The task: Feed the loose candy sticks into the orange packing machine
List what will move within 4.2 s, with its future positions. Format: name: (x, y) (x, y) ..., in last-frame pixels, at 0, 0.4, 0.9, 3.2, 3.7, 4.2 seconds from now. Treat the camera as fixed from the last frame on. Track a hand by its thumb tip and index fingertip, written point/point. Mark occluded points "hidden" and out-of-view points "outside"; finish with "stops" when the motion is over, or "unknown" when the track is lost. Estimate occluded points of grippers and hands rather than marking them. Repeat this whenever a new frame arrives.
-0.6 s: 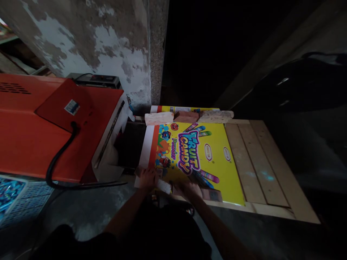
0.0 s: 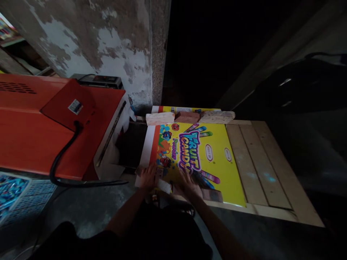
left hand: (155, 174)/(157, 165) (155, 175)/(158, 170) (156, 174)/(157, 174) unknown
right hand: (177, 183)/(179, 169) (177, 184)/(179, 184) (176, 184)/(180, 186) unknown

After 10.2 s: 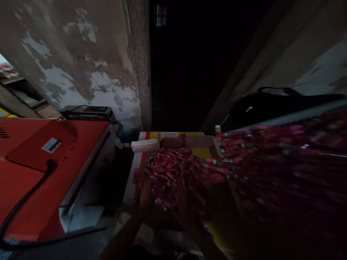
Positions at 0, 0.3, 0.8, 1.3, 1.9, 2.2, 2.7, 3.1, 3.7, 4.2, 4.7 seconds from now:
pile of pink candy sticks: (175, 177) (173, 175) (168, 176) (167, 175) (168, 175) (164, 176) (165, 175) (166, 174) (165, 174) (167, 175) (168, 176)
left hand: (157, 190)/(155, 181) (148, 192)/(152, 179) (140, 186)/(139, 173) (141, 175)/(140, 166) (144, 173)/(144, 165) (143, 168)/(142, 161) (142, 173)/(139, 165) (139, 168)/(137, 161) (144, 171)/(140, 160) (144, 168)/(140, 157) (145, 167)/(142, 158)
right hand: (173, 203)/(174, 189) (160, 182)/(162, 172) (147, 179)/(148, 169) (149, 177)/(150, 170) (149, 175)/(149, 169) (157, 165)/(160, 158) (149, 170)/(153, 160) (144, 170)/(147, 163) (150, 163)/(154, 156) (147, 167)/(150, 159) (158, 167)/(164, 160)

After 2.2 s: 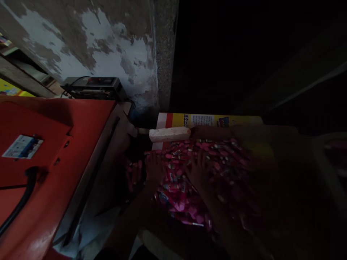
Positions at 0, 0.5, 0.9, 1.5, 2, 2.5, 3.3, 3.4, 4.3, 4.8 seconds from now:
left hand: (164, 165)/(162, 155) (163, 169)/(159, 159) (159, 163)/(155, 153) (165, 167)/(160, 153) (165, 164)/(159, 150) (166, 163)/(162, 150) (165, 170)/(168, 163) (163, 170)/(166, 161) (151, 177)/(152, 165) (137, 232)/(141, 210)
right hand: (185, 164)/(189, 154) (172, 167)/(177, 155) (166, 167)/(168, 157) (173, 159)/(179, 149) (169, 163)/(172, 152) (184, 165)/(192, 155) (162, 181)/(167, 169) (168, 179)/(175, 167) (158, 175)/(159, 162) (148, 180)/(153, 166)

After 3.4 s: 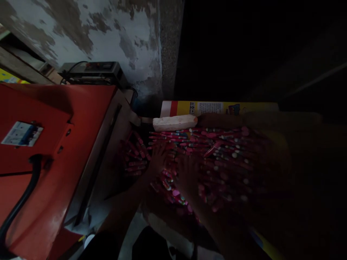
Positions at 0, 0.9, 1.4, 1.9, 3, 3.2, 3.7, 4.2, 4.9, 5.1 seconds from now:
left hand: (167, 159)/(170, 150) (155, 165)/(156, 154) (143, 215)/(146, 196) (159, 186)/(158, 170) (180, 146)/(182, 136) (178, 154)/(178, 142) (162, 149)/(162, 139) (167, 148)/(168, 138) (163, 162)/(165, 151) (159, 163)/(162, 153)
right hand: (172, 167)/(179, 155) (162, 164)/(164, 151) (152, 168)/(157, 155) (161, 167)/(164, 155) (186, 143)/(192, 134) (180, 152)/(186, 141) (180, 145)/(184, 135) (177, 151)/(180, 142) (172, 169)/(172, 158) (175, 174)/(177, 162)

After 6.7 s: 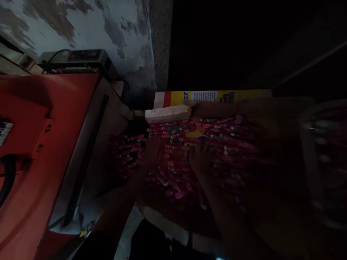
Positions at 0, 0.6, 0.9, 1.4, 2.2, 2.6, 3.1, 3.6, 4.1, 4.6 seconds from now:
left hand: (164, 150)/(164, 138) (165, 147)/(161, 134) (168, 144)/(166, 132) (170, 145)/(171, 135) (158, 159)/(162, 149) (161, 162)/(163, 151) (163, 160)/(164, 147) (152, 156)/(151, 144) (155, 163)/(155, 149) (162, 155)/(157, 141)
right hand: (188, 151)/(195, 141) (183, 147)/(189, 136) (179, 146)/(183, 137) (185, 143)/(188, 133) (160, 172)/(163, 158) (163, 180)/(162, 164) (166, 179)/(167, 163) (163, 173)/(168, 157) (176, 165)/(178, 155) (167, 151)/(171, 140)

